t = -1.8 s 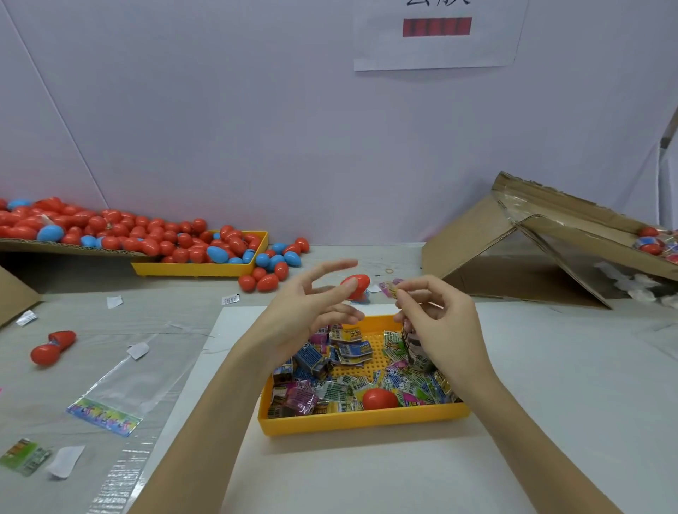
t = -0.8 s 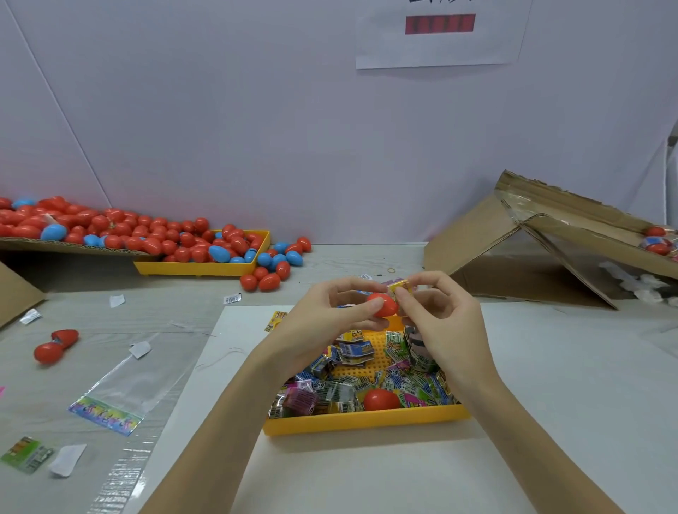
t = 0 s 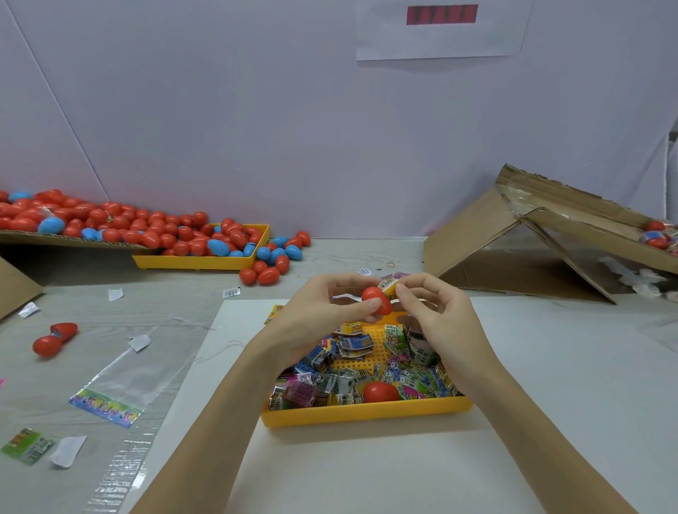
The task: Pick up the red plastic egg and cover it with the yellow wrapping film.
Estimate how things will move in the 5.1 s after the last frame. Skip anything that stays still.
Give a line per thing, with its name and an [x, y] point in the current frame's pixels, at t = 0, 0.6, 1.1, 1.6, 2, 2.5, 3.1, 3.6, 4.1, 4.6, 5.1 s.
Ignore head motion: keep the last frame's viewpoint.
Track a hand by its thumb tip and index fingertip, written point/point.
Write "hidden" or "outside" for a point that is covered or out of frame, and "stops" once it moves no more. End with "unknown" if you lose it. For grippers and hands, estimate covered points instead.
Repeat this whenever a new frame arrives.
red plastic egg: [376, 301] [376, 299] [376, 299] [369, 292] [370, 292] [371, 293] [373, 293] [387, 283] [388, 284] stops
left hand: [383, 301]/[383, 283] [383, 294]/[384, 282] [380, 291]/[382, 284] [377, 290]/[380, 277] [373, 292]/[384, 270] [374, 292]/[386, 269] [382, 302]/[379, 277] [395, 298]/[387, 262] [390, 287]/[396, 260] [394, 289]/[397, 263] [390, 299]/[389, 268]
right hand: [399, 283]/[392, 285] [399, 287]/[394, 287] [392, 289]/[394, 293] [386, 291]/[387, 297] [387, 293]/[389, 299] [384, 295]/[387, 304] [391, 289]/[377, 288] [400, 282]/[379, 289] [398, 281]/[364, 297] [404, 272]/[377, 281] [391, 284]/[390, 275]

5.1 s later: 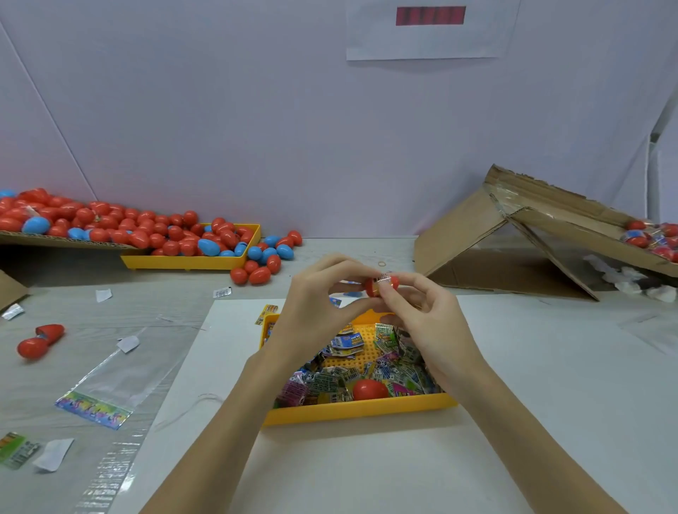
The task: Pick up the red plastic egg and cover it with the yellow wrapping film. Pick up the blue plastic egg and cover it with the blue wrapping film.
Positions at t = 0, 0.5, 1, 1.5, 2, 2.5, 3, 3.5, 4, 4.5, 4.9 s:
blue plastic egg: [285, 251] [285, 251] [285, 251] [290, 253] [362, 291] [322, 263] [318, 266] [346, 293] [337, 295] [349, 295] [381, 301]
blue wrapping film: hidden hidden hidden hidden hidden hidden hidden [381, 297] [381, 287] [391, 298] [397, 288]
left hand: [379, 298]/[378, 268] [349, 285]/[347, 287] [302, 284]/[300, 284] [293, 285]/[295, 286] [371, 301]/[365, 276] [329, 268]/[324, 246] [308, 262]/[328, 253] [344, 286]/[350, 286] [369, 287]/[370, 293] [372, 290]/[362, 276] [385, 306]/[372, 272]
right hand: [379, 284]/[379, 275] [505, 193]/[498, 169] [339, 256]/[329, 239] [288, 261]/[295, 250] [364, 265]/[356, 297] [344, 345]/[338, 336] [357, 326]/[360, 326] [383, 304]/[388, 297] [376, 293]/[387, 270] [394, 285]/[390, 287] [403, 274]/[398, 276]

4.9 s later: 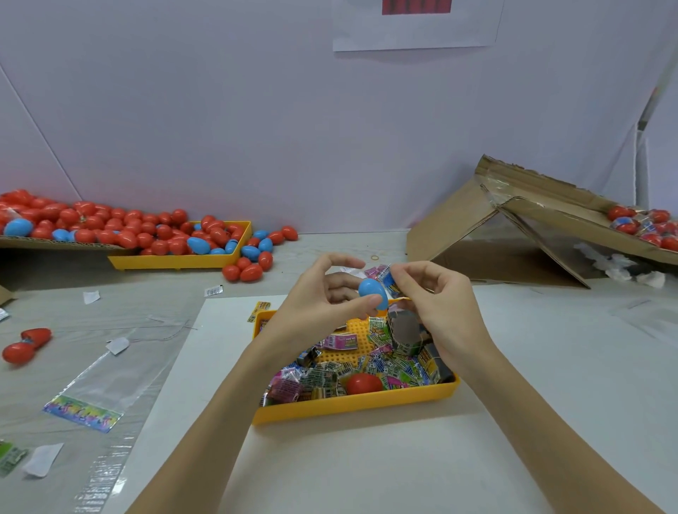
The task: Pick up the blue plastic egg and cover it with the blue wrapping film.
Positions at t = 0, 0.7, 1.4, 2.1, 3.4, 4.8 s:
blue plastic egg: [373, 294] [370, 292] [370, 289] [361, 281] [361, 279] [368, 279]
blue wrapping film: [390, 280] [383, 279] [382, 279] [377, 273] [373, 278] [366, 280]
left hand: [378, 299]/[364, 265] [375, 292]/[379, 273] [375, 290]/[378, 273] [367, 281]/[368, 267] [368, 292]/[363, 258] [372, 292]/[366, 264]
right hand: [395, 266]/[390, 269] [393, 269]/[388, 270] [391, 270]/[388, 270] [386, 270]/[380, 273] [376, 278]/[361, 279] [376, 281]/[362, 279]

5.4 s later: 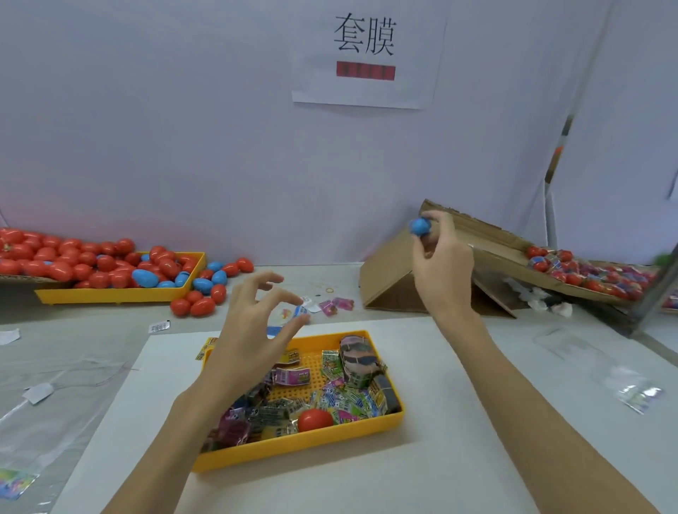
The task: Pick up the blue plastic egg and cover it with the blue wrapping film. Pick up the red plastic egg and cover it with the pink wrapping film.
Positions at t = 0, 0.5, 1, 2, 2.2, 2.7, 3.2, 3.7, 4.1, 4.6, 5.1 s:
blue plastic egg: [421, 227] [521, 255] stops
blue wrapping film: [421, 227] [521, 255] stops
red plastic egg: [202, 307] [202, 307] [216, 301] [247, 287] [322, 309] [328, 302] [319, 312] [302, 315] [280, 309] stops
left hand: [307, 317]/[302, 303] [209, 309]/[204, 308] [218, 324]/[228, 303] [255, 293]/[245, 273] [318, 318]/[319, 289] [328, 316]/[320, 287] [325, 307]/[316, 299] [306, 307]/[309, 303] [274, 288]/[281, 295] stops
right hand: [415, 236]/[423, 214] [349, 299]/[341, 290] [318, 327]/[308, 330] [323, 312]/[313, 311] [332, 293]/[301, 308] [341, 283]/[303, 302] [305, 326]/[319, 297] [308, 329]/[311, 292] [287, 377]/[295, 358] [300, 356]/[295, 355] [304, 346]/[304, 346]

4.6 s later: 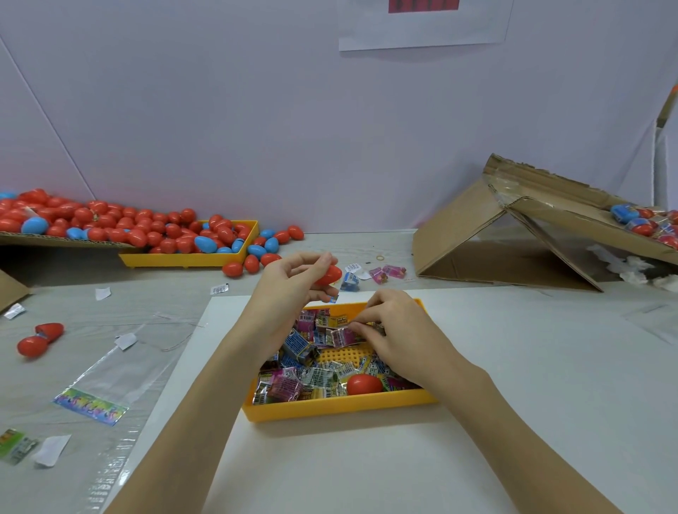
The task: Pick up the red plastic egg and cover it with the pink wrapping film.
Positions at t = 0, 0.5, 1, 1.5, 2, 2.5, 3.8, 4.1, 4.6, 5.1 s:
red plastic egg: [328, 274] [324, 275] [325, 273] [328, 308] [324, 309] [330, 289] [349, 281] [351, 280] [358, 274] [363, 271]
pink wrapping film: [342, 336] [350, 332] [351, 327] [363, 322] [351, 321] [360, 283] [366, 277] [368, 275] [376, 271] [378, 276]
left hand: [328, 255]/[334, 260] [323, 256]/[332, 260] [335, 262]/[335, 260] [363, 327]/[349, 318] [356, 313]/[360, 308] [345, 292]/[343, 278] [367, 290]/[357, 270] [372, 295]/[358, 262] [367, 283]/[361, 256] [364, 281]/[364, 248]
right hand: [349, 321]/[345, 320] [353, 311]/[353, 312] [353, 306]/[362, 311] [360, 299]/[366, 310] [351, 312]/[353, 317] [369, 288]/[367, 280] [369, 283]/[366, 277] [369, 286]/[365, 277] [374, 282]/[365, 276] [375, 271]/[352, 282]

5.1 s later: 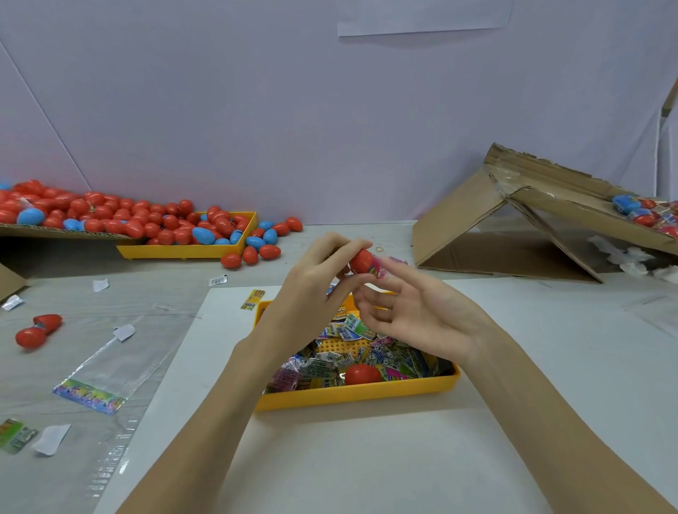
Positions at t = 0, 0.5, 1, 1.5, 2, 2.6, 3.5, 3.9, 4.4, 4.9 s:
red plastic egg: [361, 262] [367, 266] [365, 269] [368, 274] [372, 279] [362, 258] [368, 262] [375, 264] [363, 257] [374, 260]
pink wrapping film: [376, 266] [374, 278] [374, 278] [372, 280] [373, 276] [362, 252] [365, 262] [381, 263] [372, 255] [378, 260]
left hand: [363, 271]/[363, 239] [365, 269]/[373, 243] [369, 268]/[382, 244] [362, 267]/[375, 243] [361, 266]/[376, 251] [349, 244]/[361, 229] [368, 271]/[377, 241] [387, 279]/[365, 239] [370, 268]/[363, 238] [376, 274]/[372, 243]
right hand: [373, 261]/[350, 272] [375, 263]/[353, 282] [374, 265]/[349, 280] [370, 262]/[348, 272] [374, 267]/[357, 272] [373, 256]/[353, 244] [385, 249]/[358, 256] [387, 255]/[359, 252] [385, 251]/[363, 244] [385, 254]/[349, 257]

